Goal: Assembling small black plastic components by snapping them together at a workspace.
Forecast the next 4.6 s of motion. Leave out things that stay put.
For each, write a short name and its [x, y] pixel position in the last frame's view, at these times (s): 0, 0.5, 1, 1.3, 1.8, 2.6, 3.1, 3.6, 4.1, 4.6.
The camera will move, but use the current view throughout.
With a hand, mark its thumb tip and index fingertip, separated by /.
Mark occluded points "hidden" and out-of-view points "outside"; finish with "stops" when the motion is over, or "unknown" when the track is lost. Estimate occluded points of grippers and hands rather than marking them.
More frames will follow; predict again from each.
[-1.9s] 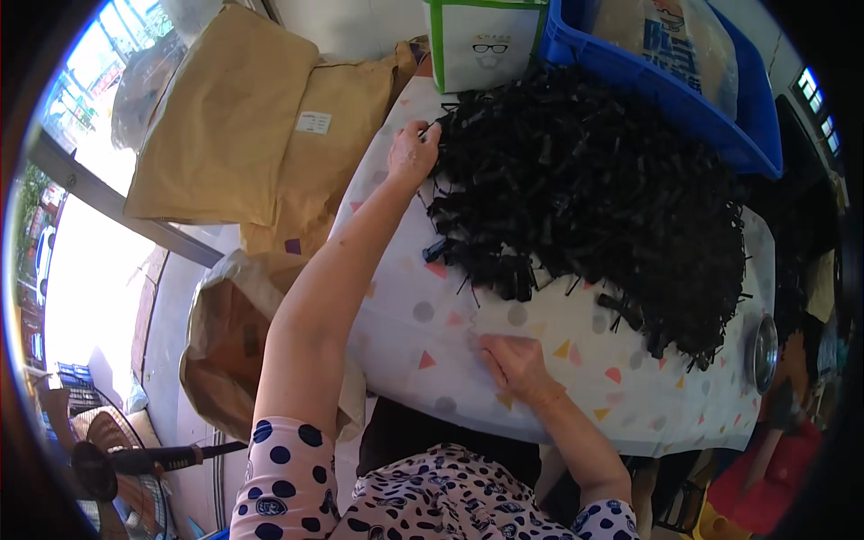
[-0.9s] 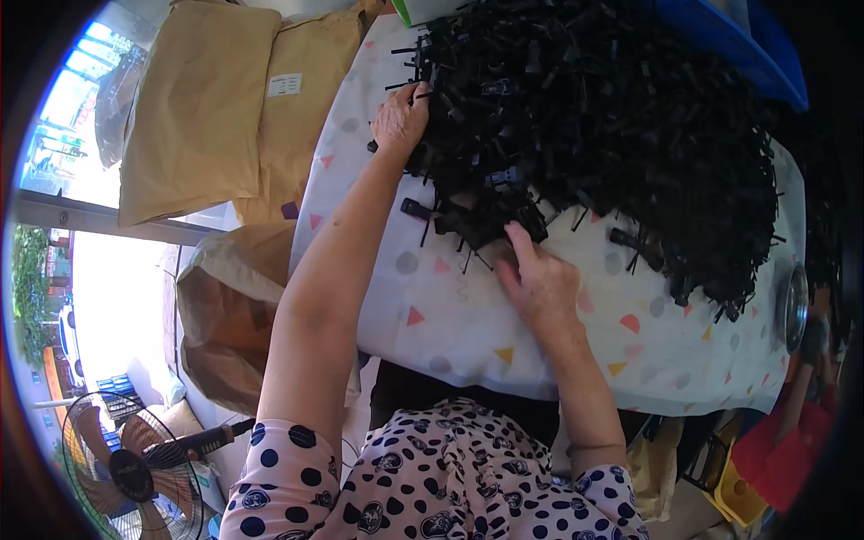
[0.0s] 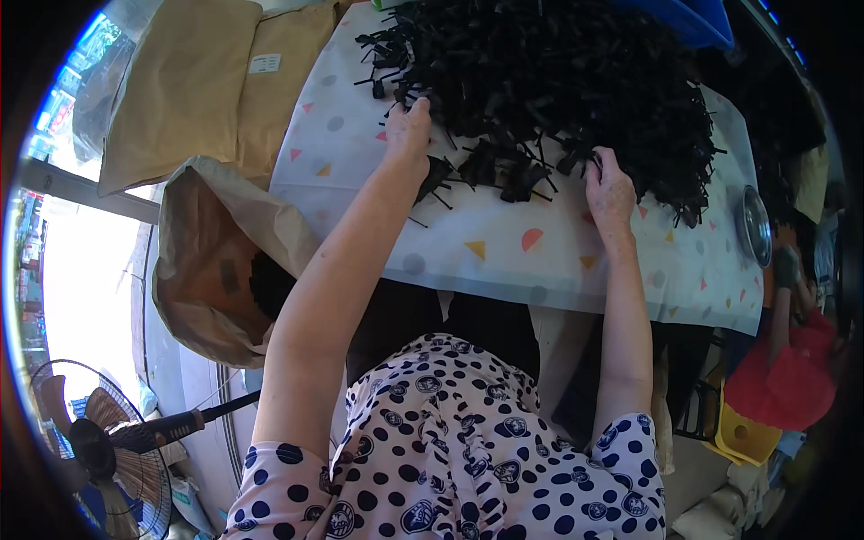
pile of black plastic parts: [553, 88] [564, 150] stops
small black plastic clip: hidden hidden [425, 209] [433, 240] [421, 286] [419, 300] [398, 296] [433, 323] [426, 300] [426, 303]
left hand: [424, 99]/[413, 104] [396, 172]/[392, 151] [421, 219]/[420, 214] [440, 263]/[430, 262] [434, 301]/[426, 271] [421, 310]/[417, 290] [396, 296]/[400, 271] [426, 325]/[445, 295] [424, 315]/[426, 285] [423, 318]/[426, 289]
right hand: [593, 164]/[597, 149] [535, 176]/[534, 159] [483, 213]/[481, 203] [446, 236]/[431, 231] [446, 282]/[431, 281] [428, 305]/[424, 305] [442, 300]/[431, 297] [443, 312]/[429, 300] [442, 306]/[424, 295] [435, 308]/[418, 295]

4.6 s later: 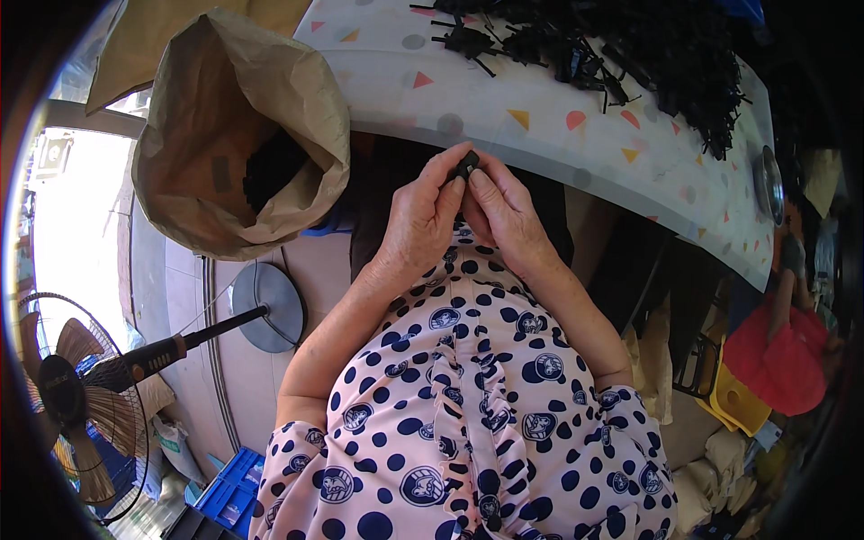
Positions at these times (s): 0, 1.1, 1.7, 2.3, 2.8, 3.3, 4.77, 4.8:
small black plastic clip: hidden [610, 84] [503, 130] [466, 169] [469, 171] [440, 158] [463, 171] [463, 170]
left hand: [459, 183]/[466, 150] [270, 155]/[267, 129] [501, 166]/[477, 102] [479, 184]/[474, 159] [466, 185]/[471, 158] [436, 156]/[448, 124] [459, 185]/[467, 150] [458, 185]/[466, 149]
right hand: [478, 168]/[454, 159] [611, 112]/[611, 98] [536, 140]/[529, 146] [488, 170]/[479, 176] [476, 175]/[470, 176] [491, 165]/[482, 161] [476, 171]/[457, 159] [475, 171]/[456, 159]

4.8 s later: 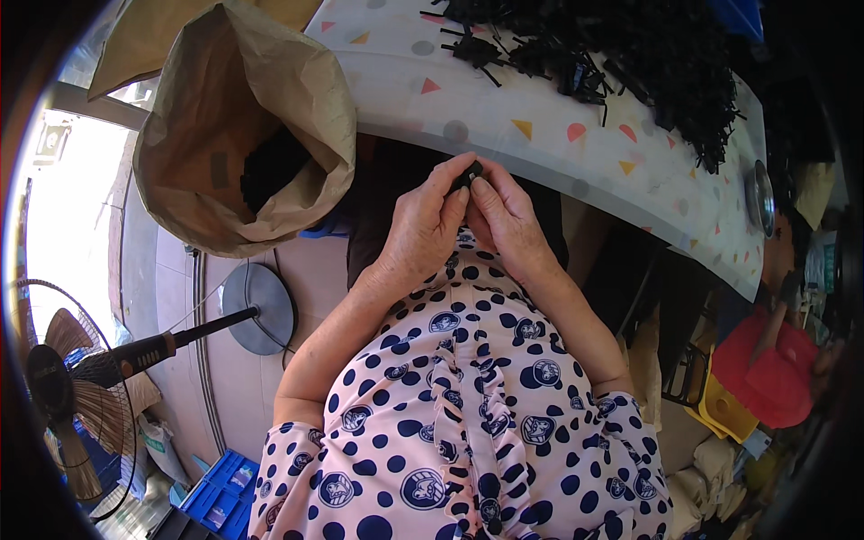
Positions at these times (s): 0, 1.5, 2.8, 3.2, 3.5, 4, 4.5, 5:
small black plastic clip: [466, 177] [294, 147] hidden hidden hidden hidden hidden hidden
small black plastic clip: hidden [518, 58] [455, 172] [450, 176] [451, 173] [447, 164] [468, 186] [453, 168]
left hand: [461, 191]/[470, 156] [296, 157]/[291, 133] [463, 188]/[459, 161] [452, 192]/[450, 163] [449, 184]/[452, 156] [443, 166]/[453, 137] [473, 201]/[487, 166] [446, 182]/[454, 144]
right hand: [479, 178]/[460, 166] [522, 65]/[528, 69] [476, 180]/[468, 181] [464, 183]/[456, 180] [459, 179]/[452, 172] [488, 169]/[476, 159] [477, 184]/[467, 179] [467, 166]/[448, 155]

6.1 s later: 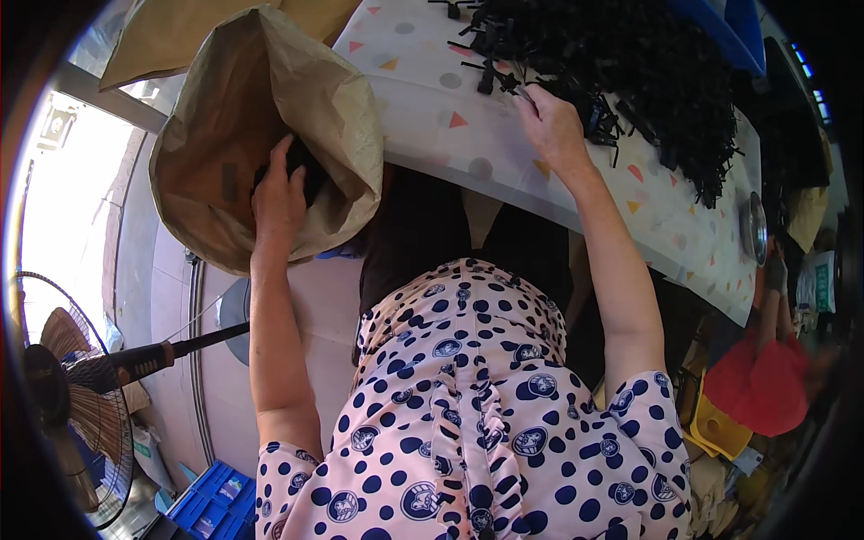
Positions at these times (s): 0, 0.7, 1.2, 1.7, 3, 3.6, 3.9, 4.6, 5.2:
small black plastic clip: [513, 85] [455, 194] [457, 208] [440, 181] [464, 207] [447, 197] [384, 159] hidden hidden
small black plastic clip: [486, 80] [486, 80] [486, 80] [486, 80] [486, 80] [486, 80] [486, 80] [515, 79] [539, 166]
left hand: [299, 166]/[291, 136] [470, 206]/[463, 178] [464, 226]/[462, 199] [455, 197]/[452, 172] [461, 224]/[473, 190] [446, 212]/[453, 179] [377, 170]/[379, 139] [522, 531]/[550, 533] [498, 145]/[502, 139]
right hand: [515, 103]/[523, 100] [492, 219]/[489, 210] [472, 216]/[463, 215] [482, 197]/[471, 196] [480, 204]/[463, 198] [456, 196]/[439, 183] [430, 139]/[430, 140] [519, 91]/[529, 90] [555, 173]/[561, 156]

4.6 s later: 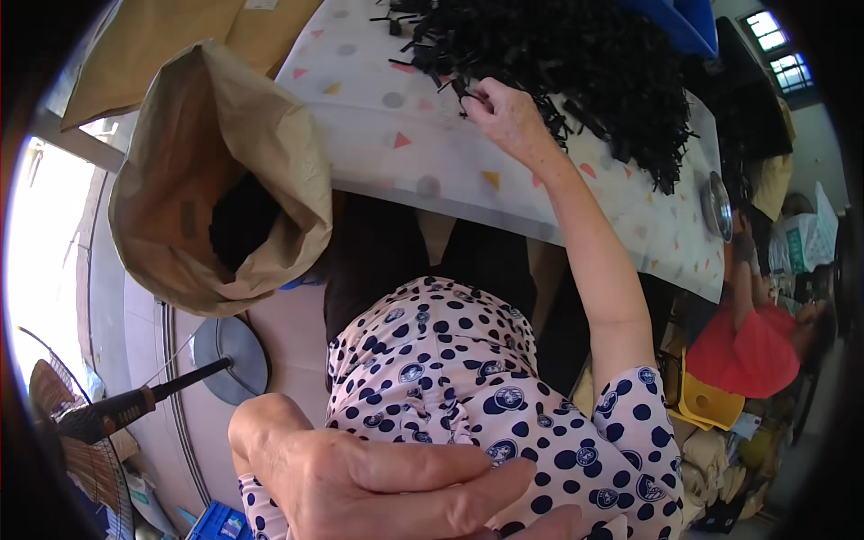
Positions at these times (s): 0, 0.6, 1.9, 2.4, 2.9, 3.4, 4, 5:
small black plastic clip: [463, 92] [491, 182] [422, 223] [425, 198] [449, 227] [446, 240] [408, 235] [279, 212]
thin metal tool: hidden hidden hidden [456, 209] [495, 208] [468, 220] hidden [599, 78]
left hand: outside [450, 167]/[453, 157] [423, 235]/[426, 208] [421, 216]/[419, 182] [435, 227]/[438, 195] [444, 258]/[451, 218] [415, 245]/[410, 218] [299, 204]/[291, 175]
right hand: [468, 104]/[479, 102] [511, 185]/[515, 168] [434, 224]/[417, 210] [454, 212]/[438, 204] [474, 224]/[462, 210] [457, 232]/[447, 240] [420, 235]/[411, 236] [580, 75]/[574, 80]

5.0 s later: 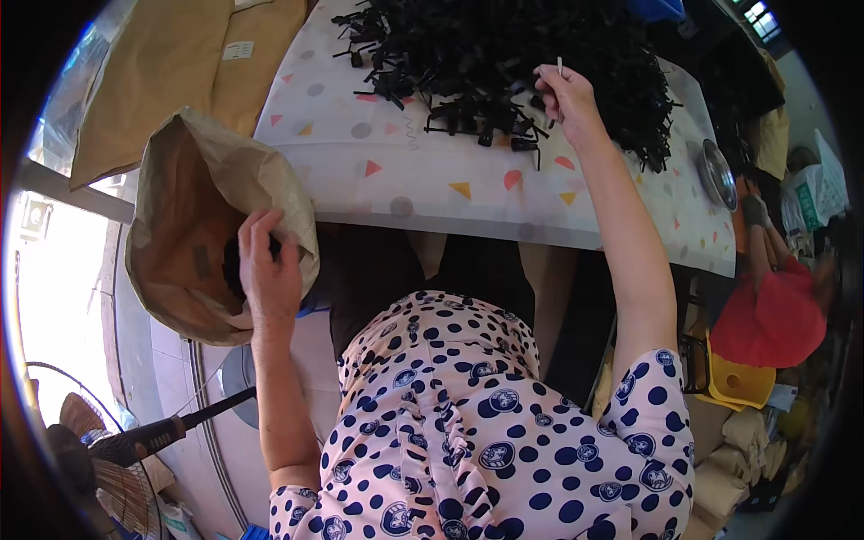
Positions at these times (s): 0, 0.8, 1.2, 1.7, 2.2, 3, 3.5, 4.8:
small black plastic clip: [540, 100] [405, 230] [392, 237] [413, 243] [408, 244] [412, 244] [420, 247] [391, 257]
thin metal tool: [559, 69] [433, 204] [422, 229] [443, 226] [429, 225] hidden hidden hidden
left hand: [291, 237]/[280, 213] [394, 231]/[400, 207] [397, 251]/[390, 217] [420, 261]/[383, 209] [409, 258]/[406, 225] [402, 256]/[408, 226] [411, 253]/[423, 220] [401, 265]/[398, 242]
right hand: [540, 70]/[535, 76] [415, 221]/[416, 216] [404, 251]/[400, 239] [423, 238]/[420, 232] [422, 234]/[411, 235] [415, 245]/[399, 232] [436, 244]/[415, 238] [404, 260]/[401, 257]

